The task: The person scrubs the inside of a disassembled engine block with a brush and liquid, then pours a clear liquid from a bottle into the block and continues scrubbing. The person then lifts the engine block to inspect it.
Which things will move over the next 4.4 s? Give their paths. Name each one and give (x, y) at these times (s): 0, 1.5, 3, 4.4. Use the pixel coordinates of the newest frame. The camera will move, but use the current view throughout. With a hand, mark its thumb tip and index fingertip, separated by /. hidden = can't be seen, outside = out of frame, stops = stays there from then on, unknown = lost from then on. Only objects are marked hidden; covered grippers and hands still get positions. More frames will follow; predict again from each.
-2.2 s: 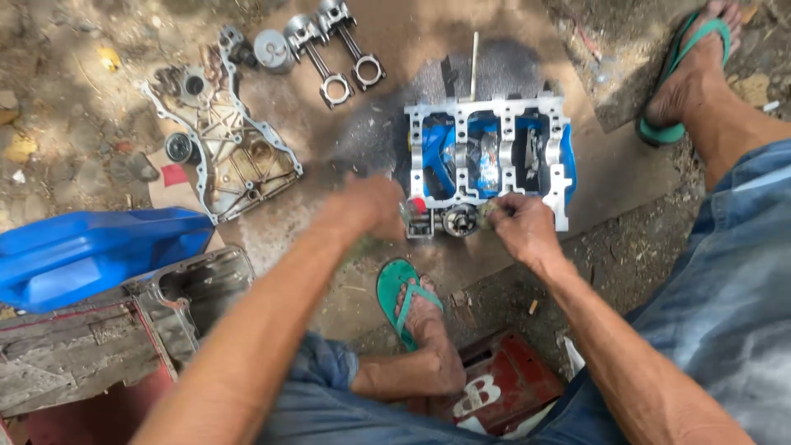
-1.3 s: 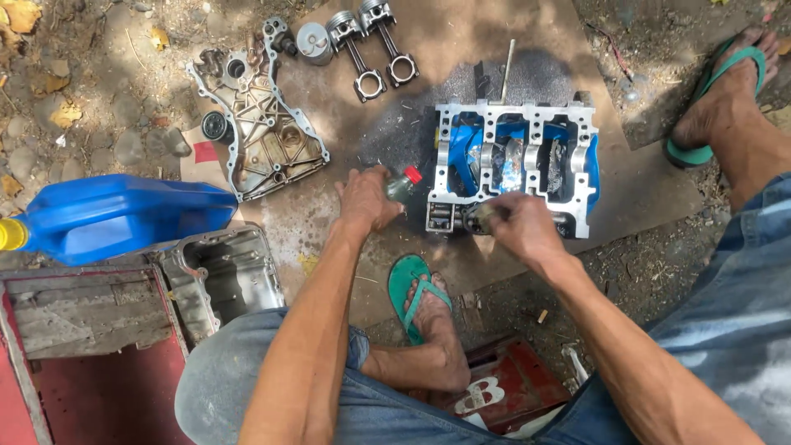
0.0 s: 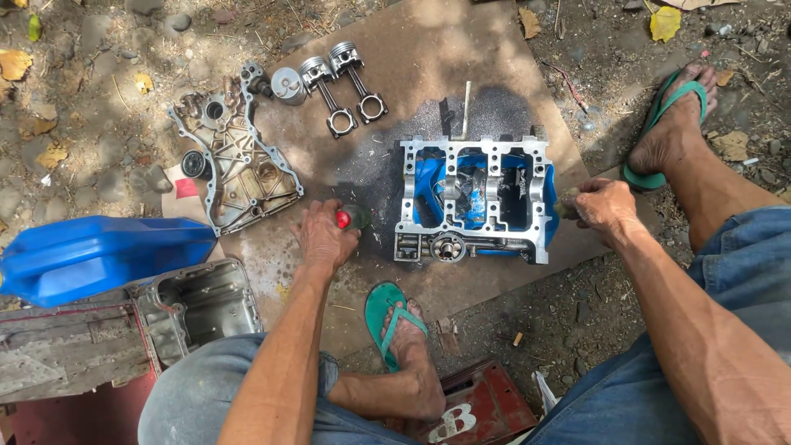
aluminum engine block section: (473, 199) (473, 199) (468, 202) (530, 136)
small clear bottle with red cap: (352, 219) (340, 231) (340, 231) hidden
olive scrub pad: (567, 206) hidden (370, 168) (370, 168)
left hand: (355, 233)/(341, 209) (489, 174)/(469, 189) (403, 206)/(401, 208) (371, 189)/(384, 171)
right hand: (573, 200)/(572, 191) (534, 208)/(540, 212) (510, 211)/(527, 212) (649, 127)/(637, 113)

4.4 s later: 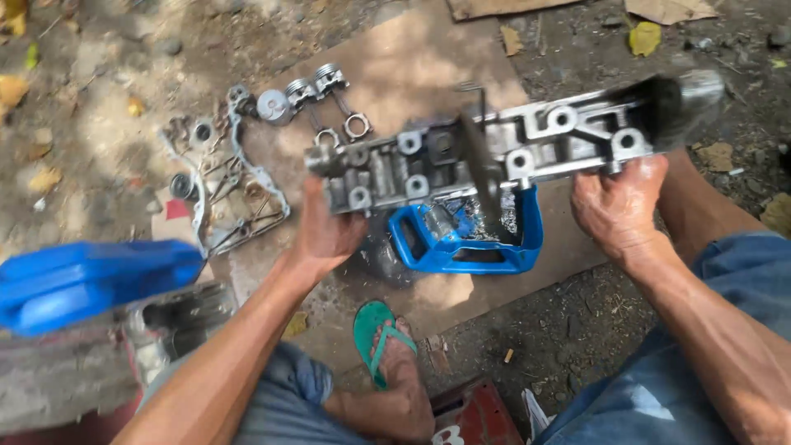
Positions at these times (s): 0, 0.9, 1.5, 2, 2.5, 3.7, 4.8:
aluminum engine block section: (501, 151) (493, 192) (466, 194) (463, 162) (459, 216) (438, 68) (419, 73)
left hand: (356, 197)/(368, 180) (374, 211)/(379, 169) (367, 230)/(364, 173) (382, 185)/(371, 178) (381, 198)/(371, 203) (409, 6)/outside (382, 36)/(397, 8)
right hand: (635, 139)/(624, 124) (550, 193)/(601, 117) (545, 190)/(589, 129) (533, 172)/(561, 170) (527, 216)/(530, 231) (449, 121)/(448, 126) (432, 113)/(449, 130)

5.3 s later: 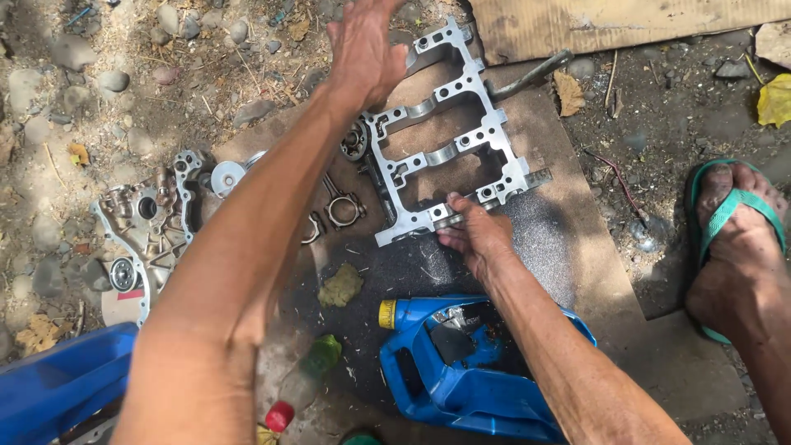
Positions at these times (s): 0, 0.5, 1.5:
aluminum engine block section: (435, 136) (424, 150) (424, 150)
small clear bottle with red cap: (305, 379) (305, 379) (278, 375)
cut-open blue plastic jug: (484, 365) (484, 365) (432, 375)
left hand: (383, 59)/outside (226, 365)/(212, 341) (306, 379)/(269, 354)
right hand: (453, 199)/(455, 209) (576, 346)/(615, 349) (537, 372)/(537, 362)

